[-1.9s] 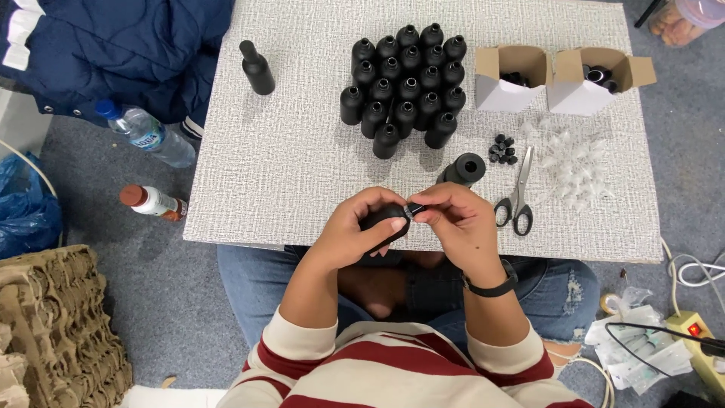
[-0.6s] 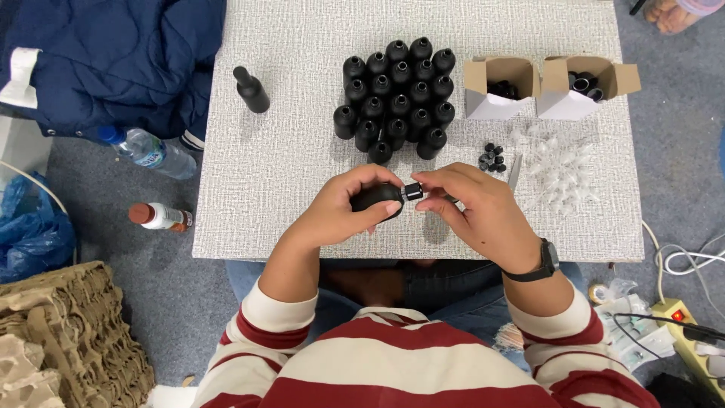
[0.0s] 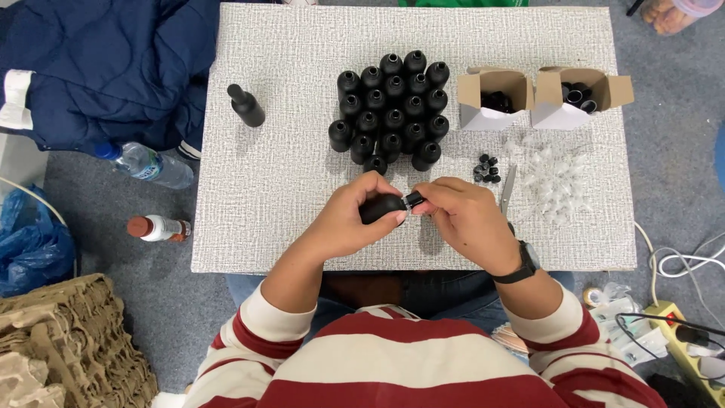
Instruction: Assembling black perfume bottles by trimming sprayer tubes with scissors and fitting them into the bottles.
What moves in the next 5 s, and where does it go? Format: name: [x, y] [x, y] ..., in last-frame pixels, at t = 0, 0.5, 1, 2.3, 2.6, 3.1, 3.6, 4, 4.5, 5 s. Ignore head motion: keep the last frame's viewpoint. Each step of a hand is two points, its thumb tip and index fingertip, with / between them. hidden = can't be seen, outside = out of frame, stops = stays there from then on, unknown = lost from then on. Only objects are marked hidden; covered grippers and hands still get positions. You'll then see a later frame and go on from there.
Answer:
matte black perfume bottle: [383, 209] [392, 211] [388, 210] [373, 220] [373, 220] [373, 230] stops
black cylindrical pressing tool: hidden hidden hidden [453, 205] [450, 215] [449, 229] [451, 237] [453, 236] [452, 233] [449, 229]
left hand: [400, 215]/[399, 198] [409, 218]/[406, 202] [405, 219]/[406, 201] [384, 239]/[388, 202] [384, 237]/[387, 203] [387, 253]/[385, 220] [392, 257]/[394, 226] [392, 254]/[397, 224] [394, 255]/[398, 222] [392, 253]/[395, 217]
right hand: [418, 202]/[413, 190] [424, 205]/[419, 200] [418, 209]/[414, 197] [475, 197]/[468, 180] [454, 225]/[458, 179] [433, 250]/[444, 206] [433, 259]/[446, 217] [433, 259]/[446, 214] [433, 256]/[446, 212] [431, 247]/[446, 210]

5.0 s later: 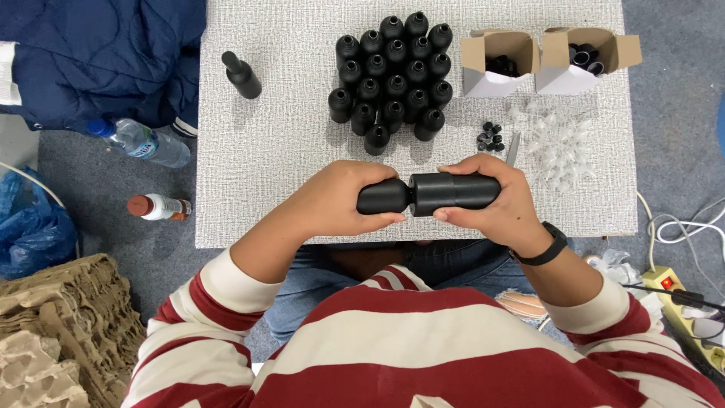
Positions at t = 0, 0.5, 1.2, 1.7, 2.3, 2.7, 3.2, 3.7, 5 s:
matte black perfume bottle: [384, 197] [386, 193] [375, 195] [382, 213] [386, 214] [386, 208] [377, 203] [377, 207] [387, 226]
black cylindrical pressing tool: [455, 193] [452, 188] [453, 194] [462, 213] [465, 211] [457, 201] [443, 192] [456, 194] [461, 222]
left hand: [399, 218]/[401, 182] [401, 215]/[403, 176] [380, 202]/[385, 191] [394, 231]/[395, 218] [396, 236]/[401, 207] [395, 229]/[397, 198] [380, 204]/[380, 192] [381, 194]/[387, 219] [396, 244]/[399, 221]
right hand: [438, 212]/[452, 174] [438, 200]/[448, 174] [448, 215]/[442, 168] [445, 239]/[450, 192] [447, 236]/[457, 194] [442, 218]/[451, 185] [439, 202]/[435, 175] [457, 216]/[459, 175] [443, 248]/[457, 206]

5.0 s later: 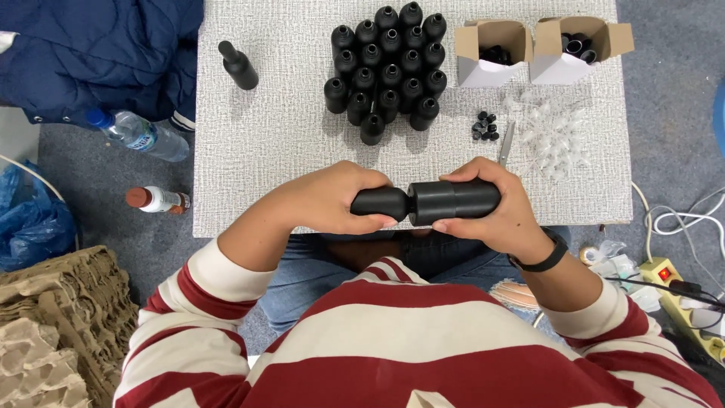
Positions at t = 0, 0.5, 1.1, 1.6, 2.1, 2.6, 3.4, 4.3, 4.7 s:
matte black perfume bottle: [381, 204] [383, 185] [375, 198] [390, 205] [391, 200] [375, 203] [397, 201] [424, 202] [419, 191]
black cylindrical pressing tool: [454, 201] [449, 193] [451, 192] [470, 190] [465, 188] [452, 198] [446, 141] stops
left hand: [390, 220]/[393, 200] [389, 212]/[402, 168] [384, 217]/[383, 212] [399, 228]/[393, 206] [395, 224]/[390, 192] [378, 223]/[377, 196] [385, 212]/[439, 208] [425, 227]/[447, 206] [438, 221]/[439, 158]
right hand: [437, 226]/[451, 184] [436, 198]/[441, 178] [431, 216]/[443, 171] [448, 226]/[460, 180] [440, 208]/[458, 179] [444, 200]/[445, 187] [433, 173]/[456, 133] [448, 192]/[435, 168] [456, 181]/[431, 158]

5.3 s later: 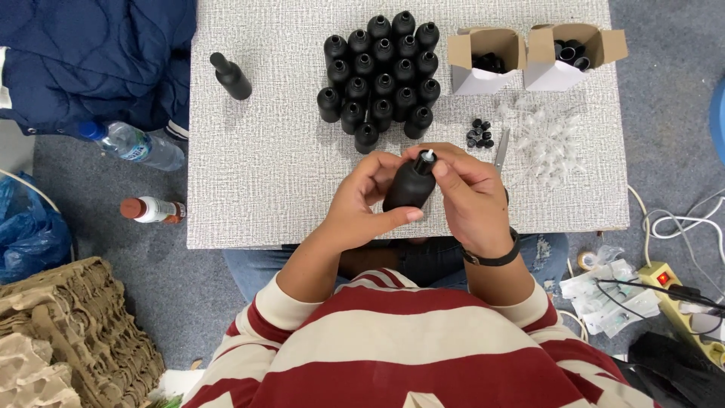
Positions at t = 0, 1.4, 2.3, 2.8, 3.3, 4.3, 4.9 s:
matte black perfume bottle: [409, 190] [391, 192] stops
left hand: [421, 215]/[409, 168] [401, 205]/[405, 173] [394, 200]/[399, 176] [387, 184]/[407, 187] [385, 183]/[408, 187] [394, 189]/[404, 180] [381, 179]/[410, 189]
right hand: [437, 164]/[417, 153] [412, 170]/[401, 159] [413, 169]/[399, 158] [415, 169]/[394, 163] [420, 162]/[397, 164] [409, 162]/[395, 153] [412, 167]/[393, 163]

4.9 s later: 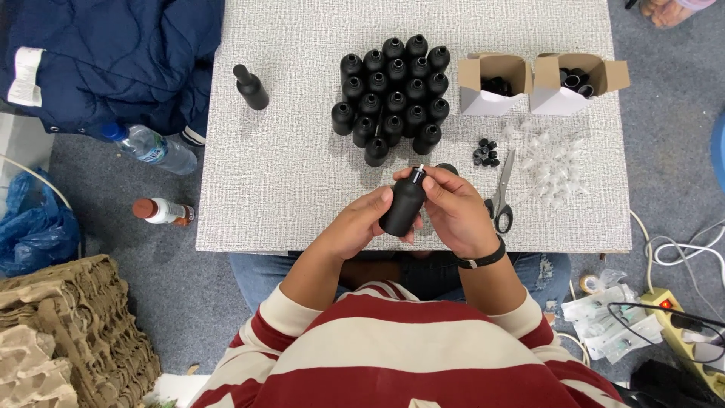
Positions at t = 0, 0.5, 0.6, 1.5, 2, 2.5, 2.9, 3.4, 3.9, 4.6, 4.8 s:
matte black perfume bottle: [403, 206] [402, 204] [401, 204] [377, 195] [380, 194] [377, 192] [362, 193] [388, 209] [395, 220] stops
small black spray nozzle: hidden hidden hidden hidden [498, 161] [507, 155] [481, 168] [450, 186] [447, 188] [442, 190] [440, 189]
left hand: [392, 189]/[419, 201] [392, 195]/[413, 193] [390, 194]/[410, 193] [397, 205]/[379, 184] [396, 206]/[376, 183] [386, 200]/[368, 180] [360, 189]/[363, 174] [387, 208]/[396, 184] [404, 220]/[413, 200] [407, 215]/[414, 206] [406, 213]/[411, 207]
right hand: [422, 179]/[404, 175] [418, 176]/[400, 170] [416, 179]/[399, 169] [516, 163]/[518, 154] [497, 166]/[505, 160] [503, 158]/[515, 158] [489, 177]/[479, 154] [461, 189]/[448, 167] [459, 185]/[446, 174] [454, 179]/[440, 182] [451, 178]/[439, 180]

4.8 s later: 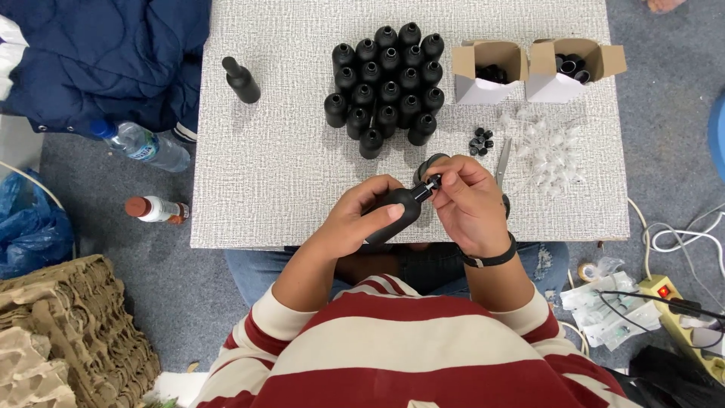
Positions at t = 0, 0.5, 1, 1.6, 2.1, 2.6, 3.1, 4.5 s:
small black spray nozzle: [435, 180] [431, 180] [426, 181] [424, 184] [422, 191] [419, 184] stops
left hand: [401, 206]/[407, 199] [399, 204]/[408, 199] [396, 202]/[404, 198] [392, 201]/[401, 200] [390, 205]/[398, 206] [388, 201]/[398, 201] [387, 198]/[395, 201] [386, 193]/[398, 203]
right hand: [447, 169]/[435, 171] [441, 169]/[432, 171] [426, 178]/[426, 171] [430, 183]/[424, 173] [425, 189]/[422, 183] [420, 180]/[418, 180] [421, 176]/[418, 177] [425, 178]/[426, 182]

